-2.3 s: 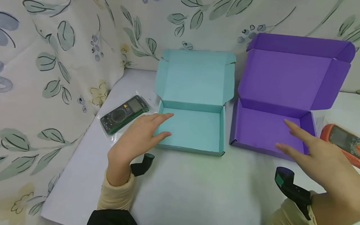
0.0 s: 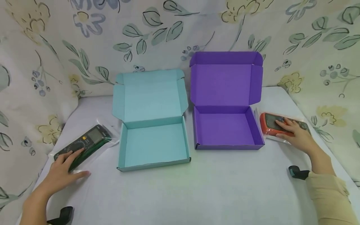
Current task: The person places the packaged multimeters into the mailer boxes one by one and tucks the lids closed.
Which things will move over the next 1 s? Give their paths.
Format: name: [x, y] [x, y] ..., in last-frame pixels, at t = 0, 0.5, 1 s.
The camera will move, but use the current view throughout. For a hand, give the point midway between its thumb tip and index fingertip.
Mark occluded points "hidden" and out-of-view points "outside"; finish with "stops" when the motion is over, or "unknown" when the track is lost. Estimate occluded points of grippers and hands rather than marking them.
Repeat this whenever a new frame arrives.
left hand: [82, 158] [122, 141] [172, 140]
right hand: [278, 127] [298, 119] [310, 120]

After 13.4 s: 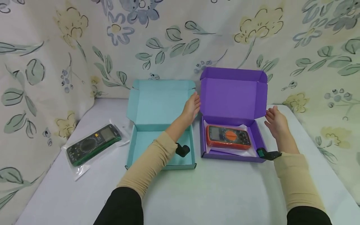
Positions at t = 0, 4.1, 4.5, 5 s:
purple mailer box: [232, 121] [239, 134] stops
left hand: [197, 94] [214, 130] [214, 139] [215, 145]

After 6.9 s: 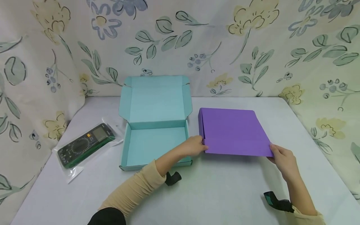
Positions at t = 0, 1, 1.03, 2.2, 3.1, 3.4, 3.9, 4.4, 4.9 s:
left hand: [205, 148] [204, 137] [204, 137] [202, 138] [201, 140] [201, 140] [203, 140] [200, 133] [189, 137]
right hand: [271, 146] [269, 141] [268, 141] [262, 143] [262, 145] [262, 145] [264, 141] [267, 135] [254, 132]

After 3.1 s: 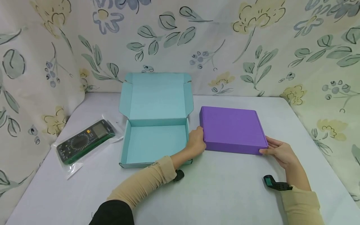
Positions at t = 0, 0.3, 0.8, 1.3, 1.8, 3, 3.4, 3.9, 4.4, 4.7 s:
left hand: [202, 139] [202, 139] [204, 139] [202, 132] [190, 135] [133, 135] [126, 133] [120, 132] [123, 138] [124, 136]
right hand: [263, 145] [263, 145] [265, 141] [269, 135] [256, 132] [196, 152] [191, 149] [190, 147] stops

